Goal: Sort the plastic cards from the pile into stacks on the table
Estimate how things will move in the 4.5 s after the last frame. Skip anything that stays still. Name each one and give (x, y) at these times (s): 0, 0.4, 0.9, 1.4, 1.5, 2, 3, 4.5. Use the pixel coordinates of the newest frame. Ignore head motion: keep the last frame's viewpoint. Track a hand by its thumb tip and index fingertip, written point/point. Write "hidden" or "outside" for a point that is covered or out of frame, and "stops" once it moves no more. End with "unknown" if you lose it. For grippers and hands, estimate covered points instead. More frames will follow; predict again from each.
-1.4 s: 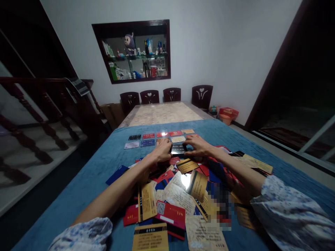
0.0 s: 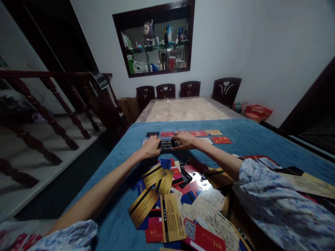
black plastic card with white text: (166, 145) (161, 140) (155, 135) (152, 134) (152, 134) (152, 134) (153, 133) (155, 131)
left hand: (159, 150)/(162, 144) (152, 145)/(156, 140) (149, 140)/(151, 136) (145, 137)/(149, 136) stops
right hand: (174, 150)/(173, 143) (166, 144)/(166, 139) (160, 140)/(161, 135) (157, 137)/(158, 133) (157, 137)/(158, 134) (157, 137)/(158, 134) (158, 136)/(158, 134) (222, 147)/(216, 147)

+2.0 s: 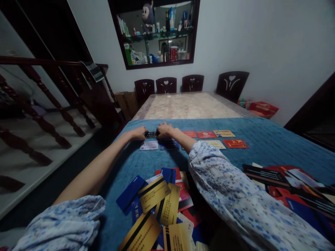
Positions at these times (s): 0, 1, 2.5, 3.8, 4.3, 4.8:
right hand: (157, 138)/(158, 134) (158, 137)/(159, 134) (241, 154)/(232, 154) outside/(316, 168) unknown

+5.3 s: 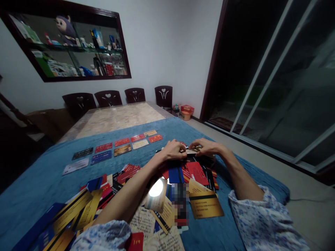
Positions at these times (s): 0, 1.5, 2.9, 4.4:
cream plastic card: (191, 151) (182, 142) (171, 142) (140, 144)
left hand: (185, 154)/(184, 156) (174, 143)/(179, 140) (164, 145)/(166, 141) (137, 151)/(136, 148)
right hand: (198, 155)/(189, 151) (190, 146)/(184, 139) (177, 146)/(174, 138) (150, 146)/(147, 143)

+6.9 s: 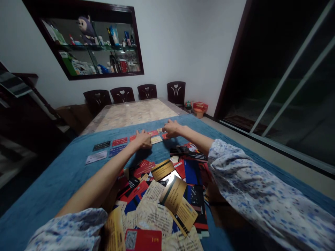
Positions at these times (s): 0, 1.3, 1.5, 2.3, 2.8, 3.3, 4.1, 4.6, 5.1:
right hand: (168, 136)/(164, 134) (188, 153)/(182, 149) (188, 154)/(181, 150) (184, 147)/(181, 148) (186, 145)/(180, 139) (187, 148)/(179, 139) (185, 149)/(180, 139) (185, 150)/(181, 141) (183, 151)/(179, 142)

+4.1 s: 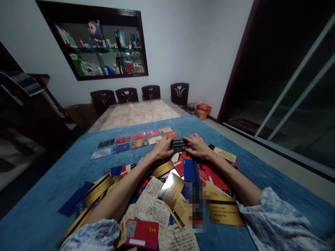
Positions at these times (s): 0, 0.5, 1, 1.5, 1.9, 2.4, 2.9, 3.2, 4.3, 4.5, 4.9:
black plastic card with white text: (179, 145) (180, 146) (177, 146) (169, 147) (160, 148) (149, 152) (138, 152) (130, 151) (111, 147) (108, 146) (105, 145)
left hand: (172, 151)/(174, 143) (173, 151)/(174, 144) (170, 151)/(171, 146) (164, 153)/(165, 147) (155, 155)/(156, 148) (144, 159)/(147, 149) (134, 159)/(137, 150) (126, 158)/(130, 150) (108, 154)/(111, 147) (104, 153)/(108, 147) (100, 151)/(106, 146)
right hand: (185, 149)/(180, 139) (185, 150)/(182, 141) (183, 151)/(180, 143) (178, 151)/(175, 144) (169, 153)/(166, 145) (160, 156)/(156, 148) (150, 155)/(147, 148) (143, 154)/(141, 147) (122, 150)/(122, 145) (119, 149)/(120, 144) (116, 148)/(116, 143)

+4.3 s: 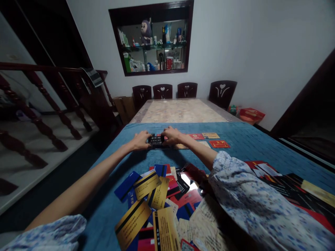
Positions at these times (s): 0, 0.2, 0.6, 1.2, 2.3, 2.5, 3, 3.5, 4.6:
black plastic card with white text: (156, 140) (153, 138) (149, 137) stops
left hand: (150, 146)/(152, 139) (146, 143)/(149, 138) (142, 141)/(146, 136) (140, 140)/(144, 137) (140, 139)/(144, 138) (139, 139)/(144, 136) (142, 137)/(147, 133) (155, 139)/(160, 137) (197, 150)/(202, 149)
right hand: (163, 145)/(162, 139) (160, 143)/(160, 138) (156, 141)/(156, 136) (153, 140)/(154, 136) (153, 139)/(153, 136) (153, 139)/(154, 136) (159, 138)/(158, 135) (173, 140)/(171, 139) (218, 154)/(213, 154)

